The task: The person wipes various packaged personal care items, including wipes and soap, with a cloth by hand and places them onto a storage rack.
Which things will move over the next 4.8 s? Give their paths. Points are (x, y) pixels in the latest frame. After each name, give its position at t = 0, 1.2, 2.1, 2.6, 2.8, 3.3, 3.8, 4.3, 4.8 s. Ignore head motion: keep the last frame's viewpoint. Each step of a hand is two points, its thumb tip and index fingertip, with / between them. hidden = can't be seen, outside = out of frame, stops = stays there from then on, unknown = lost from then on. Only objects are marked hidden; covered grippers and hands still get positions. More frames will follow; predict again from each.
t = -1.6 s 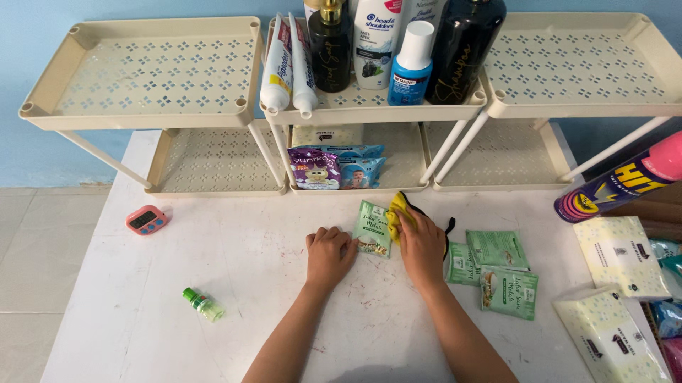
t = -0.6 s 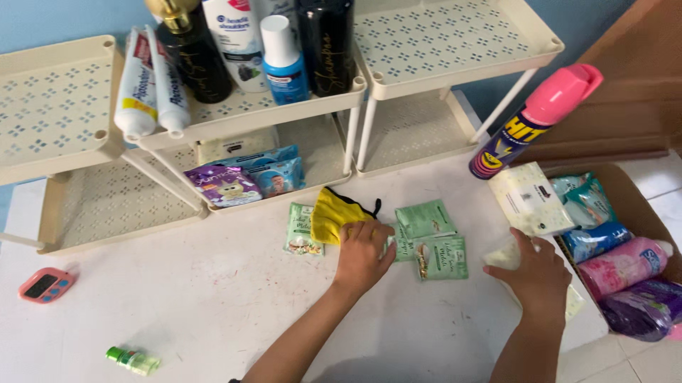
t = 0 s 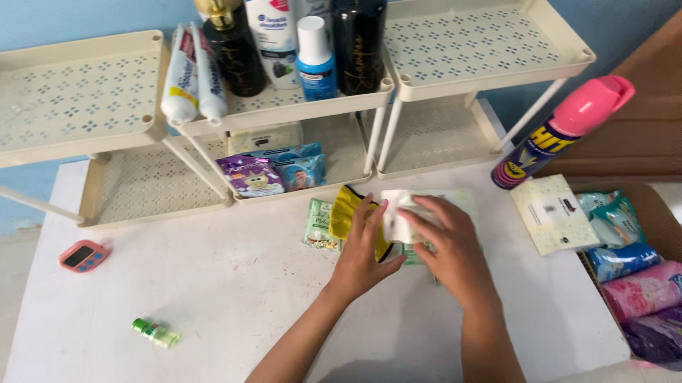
yellow cloth with black trim: (350, 218) hidden (300, 234) (350, 212) (320, 226) (335, 217) (368, 202) (343, 210) (319, 223)
pale yellow tissue pack: (424, 216) (281, 221) (339, 219) (328, 227) (338, 222) (325, 229) (333, 226) (324, 229) (336, 218)
green sachet: (322, 226) (325, 226) (376, 210) stops
left hand: (404, 261)/(385, 203) (291, 248)/(235, 234) (316, 257)/(296, 225) (321, 263)/(295, 223) (318, 260)/(297, 224) (323, 265)/(297, 223) (323, 266)/(295, 222) (323, 264)/(295, 222) (321, 259)/(294, 219)
right hand: (416, 246)/(403, 212) (295, 266)/(297, 259) (296, 256)/(294, 230) (340, 222)/(341, 199) (302, 249)/(301, 226) (324, 232)/(327, 209) (357, 205)/(365, 192) (332, 221)/(335, 202) (304, 247)/(305, 222)

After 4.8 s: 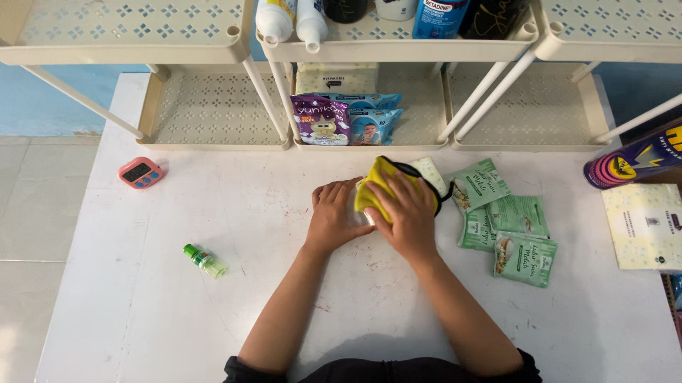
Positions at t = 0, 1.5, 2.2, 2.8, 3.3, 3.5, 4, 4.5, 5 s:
yellow cloth with black trim: (388, 187) (437, 178) (437, 177) (391, 194) (396, 190) (378, 193) (410, 181) (441, 179) (445, 188)
pale yellow tissue pack: (405, 185) (397, 189) (384, 182) (370, 204) (374, 201) (369, 202) (379, 189) (384, 194) (390, 182)
left hand: (380, 225)/(359, 177) (383, 231)/(362, 179) (357, 204)/(337, 168) (347, 191)/(352, 181) (345, 189)/(352, 184) (345, 191)/(351, 187) (364, 222)/(353, 187) (371, 224)/(345, 170) (374, 228)/(354, 181)
right hand: (368, 209)/(373, 183) (432, 175)/(440, 162) (429, 186)/(439, 166) (384, 210)/(389, 186) (388, 205)/(394, 179) (368, 216)/(369, 189) (405, 197)/(414, 175) (436, 185)/(446, 165) (439, 176)/(456, 158)

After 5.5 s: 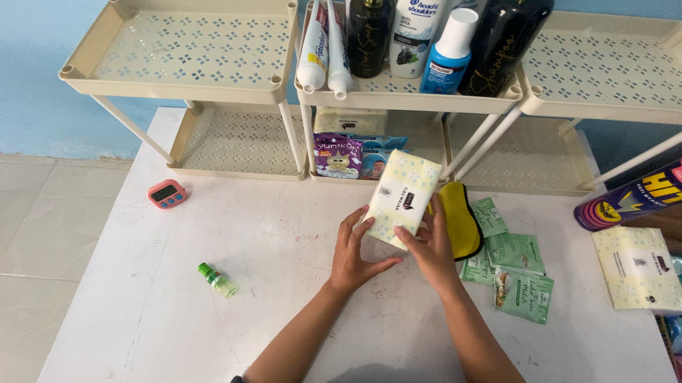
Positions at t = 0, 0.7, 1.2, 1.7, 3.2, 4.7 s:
pale yellow tissue pack: (403, 199) (395, 200) (422, 146) (381, 118) (352, 124) (356, 125)
left hand: (400, 264)/(372, 218) (380, 241)/(365, 223) (369, 224)/(351, 202) (364, 220)/(350, 198) (364, 218)/(350, 197) (502, 270)/(506, 259)
right hand: (400, 230)/(429, 193) (404, 233)/(423, 196) (431, 179)/(457, 135) (397, 127)/(408, 105) (375, 91)/(377, 83) (624, 285)/outside

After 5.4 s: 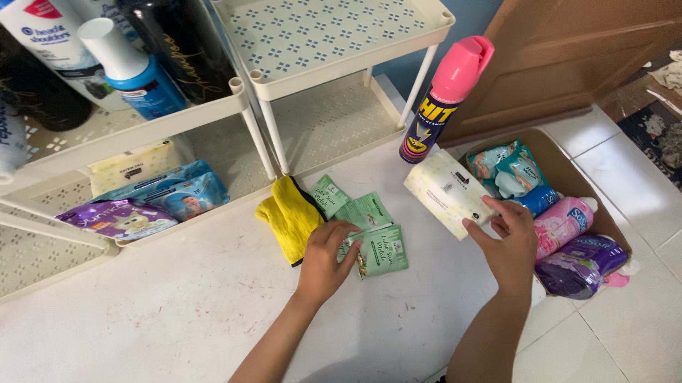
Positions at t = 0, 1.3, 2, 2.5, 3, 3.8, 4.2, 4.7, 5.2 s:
yellow cloth with black trim: (291, 217) (294, 214) (244, 242) (224, 260) (264, 229) (248, 239) (280, 226) (241, 245) (228, 255)
pale yellow tissue pack: (451, 193) (227, 257) (234, 255) (245, 245) (239, 248) (238, 250) (239, 250) (243, 246) (247, 241)
left hand: (357, 244)/(353, 231) (215, 298)/(164, 258) (239, 290)/(187, 261) (228, 281)/(191, 257) (239, 292)/(187, 259) (242, 292)/(191, 259) (239, 293)/(186, 258) (235, 288)/(187, 256) (233, 285)/(188, 254)
right hand: (466, 223)/(484, 197) (279, 238)/(272, 211) (217, 277)/(206, 252) (193, 307)/(178, 281) (237, 250)/(238, 228) (217, 275)/(214, 245) (256, 235)/(259, 216) (213, 283)/(207, 255) (207, 293)/(196, 264)

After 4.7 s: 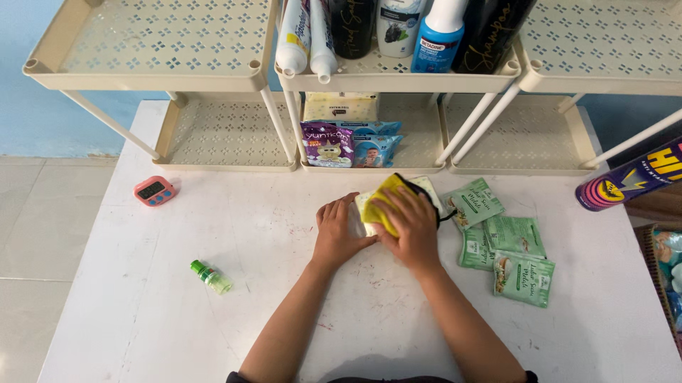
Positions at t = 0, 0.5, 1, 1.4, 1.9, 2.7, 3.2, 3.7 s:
yellow cloth with black trim: (390, 205) (379, 209) (422, 204) (406, 202) (392, 205) (422, 208) (395, 206) (438, 202)
pale yellow tissue pack: (396, 206) (400, 204) (391, 208) (389, 209) (398, 206) (380, 197) (389, 205) (400, 205)
left hand: (380, 238)/(355, 194) (378, 235)/(355, 192) (382, 241)/(355, 193) (382, 240)/(355, 193) (381, 238)/(356, 191) (364, 217)/(338, 182) (376, 235)/(360, 194) (379, 236)/(364, 199)
right hand: (375, 225)/(378, 200) (369, 230)/(372, 203) (414, 203)/(422, 184) (390, 212)/(396, 189) (378, 227)/(382, 200) (417, 201)/(425, 185) (388, 222)/(394, 200) (431, 198)/(441, 185)

